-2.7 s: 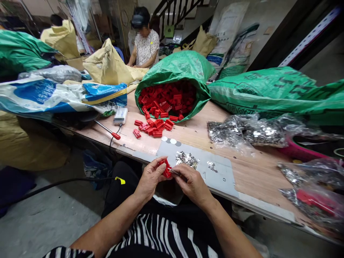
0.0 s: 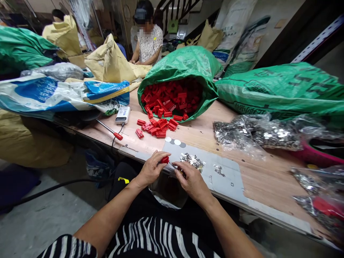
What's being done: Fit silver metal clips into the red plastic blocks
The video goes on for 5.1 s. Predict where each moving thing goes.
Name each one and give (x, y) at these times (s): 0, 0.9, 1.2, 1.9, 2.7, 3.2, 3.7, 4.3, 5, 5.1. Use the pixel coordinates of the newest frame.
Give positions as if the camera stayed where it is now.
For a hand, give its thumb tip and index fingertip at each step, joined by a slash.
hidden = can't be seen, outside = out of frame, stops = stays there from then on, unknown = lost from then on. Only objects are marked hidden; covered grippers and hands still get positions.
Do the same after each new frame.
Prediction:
red plastic block: (164, 160) (165, 161) (165, 161) (165, 161) (165, 161) (163, 163) (168, 172) (164, 164) stops
small yellow-handled screwdriver: (176, 168) (172, 167) (172, 167) (173, 168) (172, 166) (182, 167) (180, 175) (179, 171) (174, 170) (174, 170)
left hand: (166, 164)/(172, 154) (164, 165)/(172, 154) (164, 164)/(171, 154) (164, 165)/(171, 153) (165, 166)/(170, 154) (170, 168)/(167, 160) (164, 165)/(165, 167) (169, 169)/(170, 158) stops
right hand: (177, 170)/(171, 165) (174, 170)/(168, 167) (175, 169)/(169, 167) (176, 170)/(170, 168) (173, 168)/(168, 167) (183, 169)/(178, 165) (177, 177)/(171, 164) (178, 172)/(174, 169) (174, 170)/(170, 169) (174, 170)/(170, 170)

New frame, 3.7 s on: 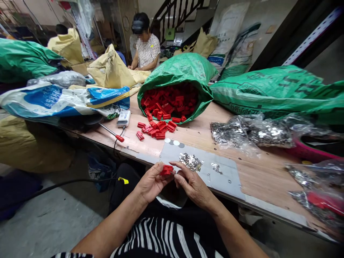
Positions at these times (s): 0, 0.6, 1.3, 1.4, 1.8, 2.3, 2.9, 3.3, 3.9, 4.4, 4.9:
red plastic block: (167, 170) (164, 163) (164, 163) (164, 164) (163, 164) (167, 171) (170, 176) (169, 177) (168, 181) hidden hidden
small yellow-handled screwdriver: (178, 173) (178, 169) (173, 169) (173, 169) (175, 166) (179, 173) (181, 178) (181, 178) (181, 183) (176, 163) (172, 174)
left hand: (163, 163)/(164, 166) (169, 168)/(170, 157) (169, 169)/(169, 160) (169, 169)/(169, 160) (170, 169)/(167, 160) (164, 162)/(168, 165) (166, 166)/(171, 169) (166, 168)/(172, 171) (166, 171)/(169, 175) (163, 176)/(164, 177) (162, 178)/(163, 178)
right hand: (176, 175)/(170, 162) (178, 171)/(173, 168) (174, 169)/(170, 169) (174, 169)/(170, 169) (176, 167)/(171, 165) (175, 178)/(170, 165) (177, 179)/(171, 171) (179, 176)/(173, 172) (174, 182)/(174, 180) (170, 164)/(169, 162) (162, 140)/(159, 136)

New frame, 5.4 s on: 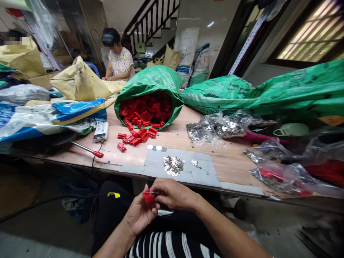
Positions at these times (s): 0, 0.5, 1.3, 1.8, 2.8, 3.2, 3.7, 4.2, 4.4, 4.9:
red plastic block: (149, 196) (165, 204) (167, 186) (166, 185) (168, 195) (168, 197) (161, 190) (149, 181) (148, 179) (149, 177)
small yellow-handled screwdriver: (155, 193) (202, 177) (210, 169) (184, 182) (179, 183) (178, 188) (174, 186) (165, 161) (165, 159) (167, 170)
small silver metal clip: hidden hidden (202, 169) (175, 182) (171, 189) hidden hidden hidden hidden hidden
silver metal clip: hidden hidden hidden hidden hidden hidden hidden hidden (164, 163) (159, 175)
left hand: (148, 185)/(157, 191) (163, 200)/(166, 192) (170, 190)/(164, 180) (170, 191)/(167, 178) (171, 199)/(170, 186) (172, 203)/(171, 189) (164, 194)/(160, 184) (154, 183)/(149, 175) (151, 181)/(147, 174) (148, 176)/(146, 165)
right hand: (156, 196)/(150, 196) (195, 178)/(192, 174) (204, 169)/(203, 170) (179, 183)/(176, 182) (170, 188)/(175, 186) (173, 194)/(174, 191) (170, 190)/(170, 186) (166, 164)/(164, 165) (166, 162)/(165, 163) (159, 172)/(160, 174)

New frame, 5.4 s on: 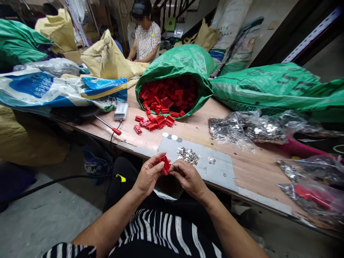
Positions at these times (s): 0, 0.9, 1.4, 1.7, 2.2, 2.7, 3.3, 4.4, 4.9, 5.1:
red plastic block: (165, 165) (166, 161) (162, 156) (162, 155) (162, 155) (161, 156) (165, 164) hidden hidden hidden
small yellow-handled screwdriver: (177, 171) (179, 162) (176, 163) (170, 161) (169, 160) (172, 159) (176, 166) hidden hidden hidden
left hand: (164, 163)/(165, 153) (170, 165)/(168, 156) (166, 161)/(168, 150) (166, 160)/(169, 149) (166, 160)/(170, 150) (165, 161)/(167, 153) (164, 159)/(163, 163) (166, 172)/(162, 168) (163, 173)/(159, 169) (162, 172)/(162, 170)
right hand: (171, 170)/(171, 173) (173, 163)/(172, 161) (174, 163)/(169, 161) (173, 162)/(168, 162) (173, 161)/(168, 162) (173, 161)/(168, 159) (173, 170)/(167, 159) (177, 149)/(174, 146) (160, 134)/(158, 131) (161, 134)/(159, 130)

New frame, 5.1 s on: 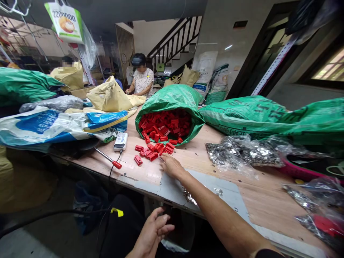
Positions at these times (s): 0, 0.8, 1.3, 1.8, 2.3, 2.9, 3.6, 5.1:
red plastic block: (161, 157) (182, 234) (185, 233) (181, 214) (183, 216) (182, 219) (186, 225) (172, 212)
small yellow-handled screwdriver: hidden (229, 198) (227, 193) (229, 199) (197, 212) (196, 215) (196, 213) (184, 175)
small silver metal clip: hidden hidden hidden (219, 198) (187, 208) (186, 210) hidden hidden
left hand: (166, 212)/(165, 208) (178, 229)/(177, 220) (182, 231)/(179, 220) (181, 220)/(176, 205) (182, 218)/(183, 204) (181, 220)/(183, 205) (184, 227)/(188, 213) (173, 217)/(170, 203)
right hand: (161, 164)/(158, 159) (222, 199)/(217, 196) (223, 193)/(221, 194) (221, 198)/(221, 199) (190, 210)/(188, 212) (190, 212)/(186, 216) (186, 216)/(191, 216) (183, 179)/(183, 180)

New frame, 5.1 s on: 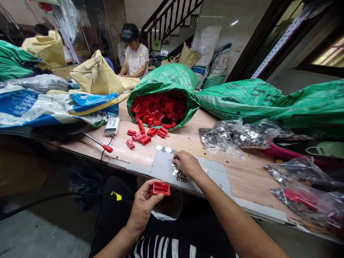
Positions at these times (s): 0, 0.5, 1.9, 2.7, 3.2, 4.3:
red plastic block: (161, 188) (157, 182) (162, 182) (156, 173) stops
small yellow-handled screwdriver: (176, 157) (178, 161) (177, 185) (169, 178) (166, 178) (172, 181)
silver metal clip: hidden (173, 166) (168, 185) hidden hidden hidden
left hand: (163, 193)/(161, 182) (157, 183)/(155, 170) (162, 182)/(162, 168) (161, 179)/(162, 165) (161, 179)/(164, 166) (162, 181)/(160, 168)
right hand: (175, 160)/(175, 161) (175, 164)/(175, 166) (171, 189)/(169, 189) (170, 180)/(166, 178) (169, 178)/(164, 178) (174, 182)/(169, 179)

